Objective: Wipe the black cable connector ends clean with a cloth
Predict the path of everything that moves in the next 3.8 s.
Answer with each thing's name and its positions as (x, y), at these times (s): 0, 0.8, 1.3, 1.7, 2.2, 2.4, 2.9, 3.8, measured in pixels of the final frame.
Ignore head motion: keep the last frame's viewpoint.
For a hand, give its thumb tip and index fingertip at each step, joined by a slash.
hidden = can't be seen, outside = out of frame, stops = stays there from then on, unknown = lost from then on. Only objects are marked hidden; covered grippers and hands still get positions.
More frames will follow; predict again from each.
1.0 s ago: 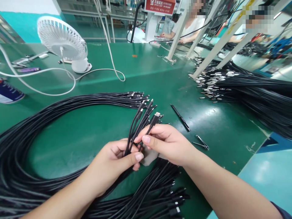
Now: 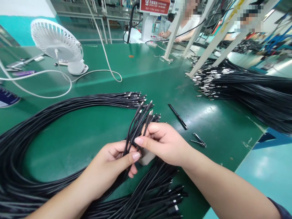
grey wiping cloth: (147, 157) (148, 158) (148, 158) (150, 157) (175, 116) (168, 120) (160, 125) (160, 123)
right hand: (132, 139)/(139, 146) (131, 144)/(139, 150) (132, 146)/(140, 152) (140, 142)/(142, 149) (183, 109)/(182, 97) (169, 123)/(170, 109) (157, 117)/(164, 123) (162, 116)/(165, 128)

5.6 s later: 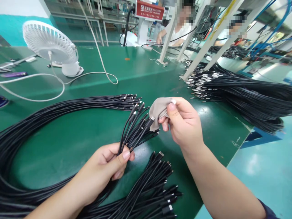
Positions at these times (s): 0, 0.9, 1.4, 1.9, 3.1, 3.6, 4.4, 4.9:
grey wiping cloth: (160, 110) (155, 124) (159, 122) (154, 122) (150, 118) (155, 143) (155, 145) (154, 140)
right hand: (167, 104)/(162, 109) (155, 116)/(158, 128) (164, 114)/(159, 122) (151, 122)/(150, 124) (156, 115)/(154, 121) (147, 136)/(138, 127) (145, 134)/(145, 140) (151, 129)/(147, 131)

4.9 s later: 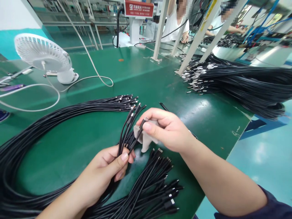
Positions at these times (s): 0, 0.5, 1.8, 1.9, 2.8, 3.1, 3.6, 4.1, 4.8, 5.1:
grey wiping cloth: (146, 137) (147, 118) (154, 119) (154, 123) (148, 124) (147, 122) (149, 123) (151, 126) (157, 129) (166, 127)
left hand: (132, 151)/(135, 161) (132, 149)/(134, 160) (133, 151)/(134, 160) (132, 150)/(134, 160) (134, 151)/(126, 158) (136, 155)/(125, 158) (135, 155)/(125, 156) stops
right hand: (141, 127)/(140, 129) (151, 120)/(147, 118) (154, 113)/(153, 112) (152, 115)/(151, 115) (147, 120)/(151, 121) (147, 113)/(150, 116) (149, 117)/(145, 115) (155, 125)/(148, 123) (155, 125)/(153, 124) (153, 115)/(151, 114)

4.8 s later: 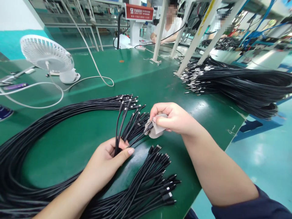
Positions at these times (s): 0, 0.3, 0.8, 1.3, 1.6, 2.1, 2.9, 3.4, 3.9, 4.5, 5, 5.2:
bunch of black USB cables: (129, 130) (131, 130) (131, 130) (131, 130) (130, 131) (131, 130) (130, 130) (130, 130) (130, 130) (124, 128) (120, 127) (120, 127)
grey wiping cloth: (156, 127) (164, 124) (162, 124) (162, 125) (162, 125) (162, 126) (163, 126) (163, 126) (163, 127) (162, 126) (143, 153) (143, 154)
left hand: (134, 149)/(126, 151) (135, 149)/(128, 152) (135, 151)/(127, 153) (136, 151)/(128, 154) (136, 151)/(128, 153) (136, 151)/(128, 154) (136, 151)/(127, 154) (136, 151)/(127, 153) (134, 152)/(127, 154) (132, 143)/(117, 151) (131, 146)/(132, 142) (129, 146)/(132, 143)
right hand: (154, 122)/(152, 121) (152, 113)/(150, 112) (152, 110)/(155, 111) (152, 113)/(154, 113) (153, 112)/(156, 112) (154, 116)/(156, 114) (153, 116)/(155, 116) (154, 115)/(155, 116) (155, 117)/(156, 115) (151, 111)/(152, 112) (127, 145)/(131, 145) (127, 146)/(131, 146)

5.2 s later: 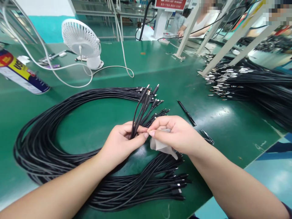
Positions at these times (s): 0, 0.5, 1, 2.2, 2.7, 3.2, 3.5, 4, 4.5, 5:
bunch of black USB cables: (141, 116) (144, 117) (146, 121) (140, 115) (140, 116) (140, 116) (140, 116) (140, 115) (138, 114) (140, 115)
grey wiping cloth: (162, 145) (162, 146) (162, 148) (170, 139) (168, 142) (168, 143) (168, 146) (167, 153) (165, 157) (166, 145)
left hand: (148, 134)/(150, 133) (146, 136)/(150, 136) (147, 137)/(149, 139) (145, 128)/(145, 130) (146, 130)/(146, 130) (148, 132)/(147, 130) (146, 132)/(146, 132) (146, 133)/(145, 136) (144, 129)/(140, 133) (149, 131)/(146, 133)
right hand: (147, 134)/(149, 136) (152, 138)/(150, 139) (152, 137)/(150, 140) (158, 121)/(150, 123) (155, 127)/(148, 128) (154, 128)/(147, 128) (154, 133)/(144, 131) (156, 141)/(143, 133) (157, 147)/(142, 129) (154, 130)/(145, 129)

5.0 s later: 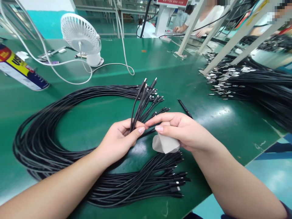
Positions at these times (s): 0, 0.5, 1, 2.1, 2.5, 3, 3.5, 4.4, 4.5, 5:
bunch of black USB cables: (140, 113) (138, 112) (138, 111) (137, 112) (143, 117) (145, 117) (144, 115) (143, 116) (144, 117) (144, 120)
grey wiping cloth: (166, 143) (162, 143) (158, 139) (159, 139) (155, 150) (160, 141) (168, 134) (178, 123) stops
left hand: (148, 129)/(145, 131) (148, 127)/(145, 127) (143, 126)/(144, 122) (146, 124)/(140, 129) (150, 134)/(147, 140) (151, 132)/(146, 138) (154, 138)/(144, 140) (151, 130)/(143, 139) (152, 135)/(144, 140) (154, 133)/(142, 140)
right hand: (153, 128)/(145, 127) (152, 129)/(141, 125) (154, 127)/(142, 119) (156, 126)/(148, 124) (144, 138)/(154, 139) (156, 122)/(163, 129) (166, 111)/(172, 120) (181, 94)/(180, 106) (181, 93)/(180, 106) (178, 97)/(178, 110)

